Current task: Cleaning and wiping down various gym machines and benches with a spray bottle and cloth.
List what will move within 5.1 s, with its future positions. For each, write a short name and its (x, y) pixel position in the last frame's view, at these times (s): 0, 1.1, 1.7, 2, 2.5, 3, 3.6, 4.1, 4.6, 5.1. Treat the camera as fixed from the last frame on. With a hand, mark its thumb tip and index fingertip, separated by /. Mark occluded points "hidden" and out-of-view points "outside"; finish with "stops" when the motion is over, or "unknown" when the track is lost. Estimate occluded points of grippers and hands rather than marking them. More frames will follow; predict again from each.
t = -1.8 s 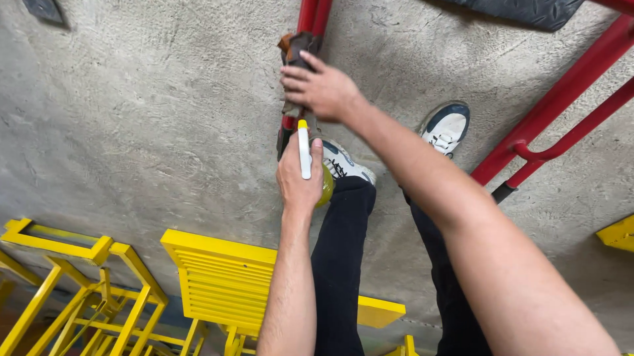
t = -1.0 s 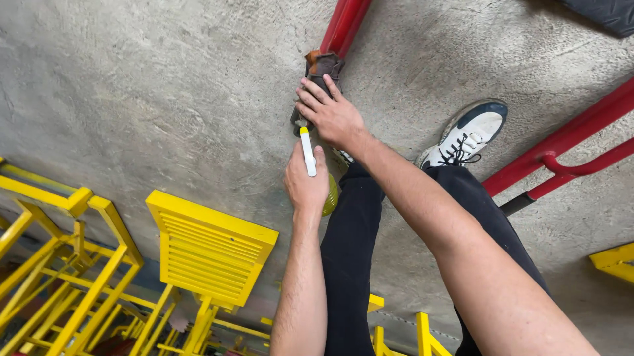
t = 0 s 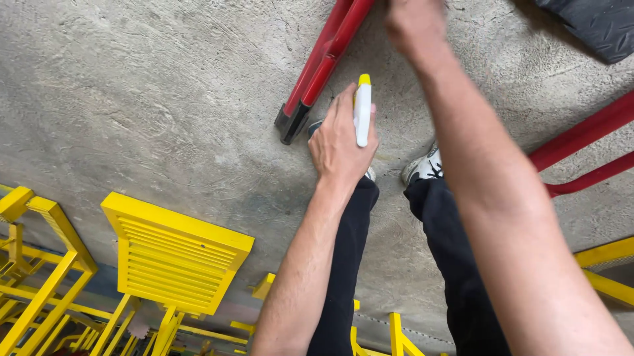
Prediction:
yellow spray bottle with white trigger head: (361, 129) (336, 131) (295, 169) (278, 184) (291, 183) (292, 168) (291, 193) (315, 253) outside outside
dark multicolored cleaning cloth: hidden hidden (292, 107) (299, 66) (304, 73) (308, 82) (329, 97) (360, 154) (405, 215) outside
left hand: (372, 107)/(352, 83) (343, 117)/(326, 94) (300, 162)/(283, 144) (280, 173)/(266, 160) (292, 176)/(276, 160) (295, 162)/(280, 141) (294, 185)/(279, 169) (323, 246)/(303, 224) outside outside

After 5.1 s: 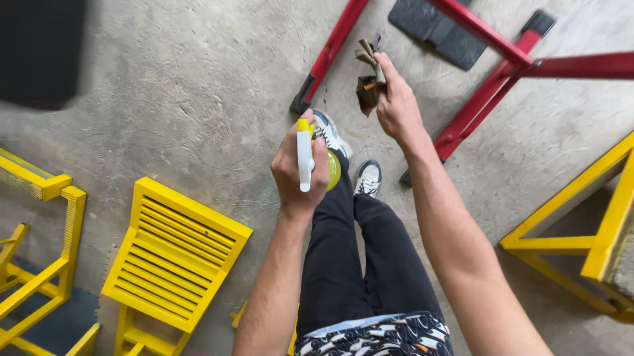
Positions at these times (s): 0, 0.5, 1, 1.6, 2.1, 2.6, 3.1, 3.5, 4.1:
yellow spray bottle with white trigger head: (311, 161) (268, 244) (97, 335) outside outside hidden hidden hidden hidden
dark multicolored cleaning cloth: (369, 77) (364, 99) (326, 80) hidden hidden hidden hidden hidden hidden
left hand: (315, 140)/(308, 115) (268, 216)/(264, 184) (85, 301)/(46, 270) outside unknown
right hand: (384, 89)/(379, 54) (415, 117)/(366, 71) (322, 190)/outside unknown

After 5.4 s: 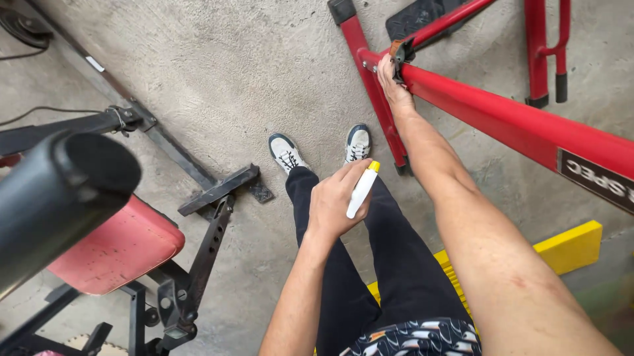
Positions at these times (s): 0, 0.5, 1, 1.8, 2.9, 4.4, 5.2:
yellow spray bottle with white trigger head: (361, 194) (371, 209) (333, 330) outside outside outside hidden
dark multicolored cleaning cloth: (400, 57) (377, 72) (410, 48) (188, 110) outside hidden hidden
left hand: (366, 186)/(369, 160) (378, 201)/(379, 173) (344, 304)/(332, 285) outside unknown
right hand: (395, 75)/(384, 57) (387, 105)/(383, 88) (377, 107)/(390, 79) (278, 143)/(189, 83) outside outside unknown

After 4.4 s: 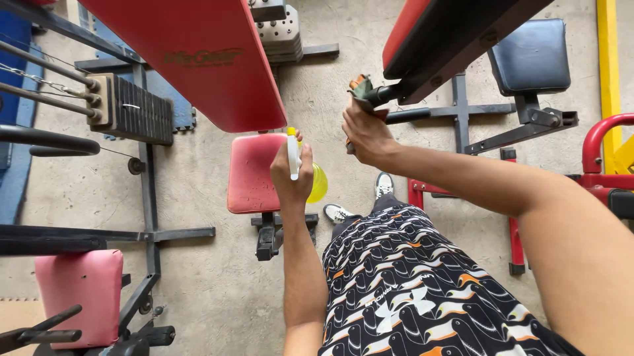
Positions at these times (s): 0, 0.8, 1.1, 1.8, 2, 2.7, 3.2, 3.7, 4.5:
yellow spray bottle with white trigger head: (301, 167) (336, 152) (349, 148) (368, 151) (391, 144) (433, 140) (452, 134) (446, 141) (429, 148)
dark multicolored cleaning cloth: (363, 95) (425, 51) (413, 61) (526, 1) (492, 44) outside outside (455, 78) (449, 90)
left hand: (304, 147)/(299, 135) (346, 131)/(342, 118) (365, 126)/(361, 111) (386, 126)/(384, 107) (414, 120)/(411, 97) (449, 111)/(442, 85) (466, 101)/(455, 76) (457, 109)/(446, 84) (435, 124)/(427, 113)
right hand: (354, 143)/(355, 114) (416, 110)/(396, 89) (404, 100)/(407, 84) (478, 44)/(483, 44) (482, 59)/(515, 40) outside outside (442, 27)/(409, 36) (467, 62)/(447, 64)

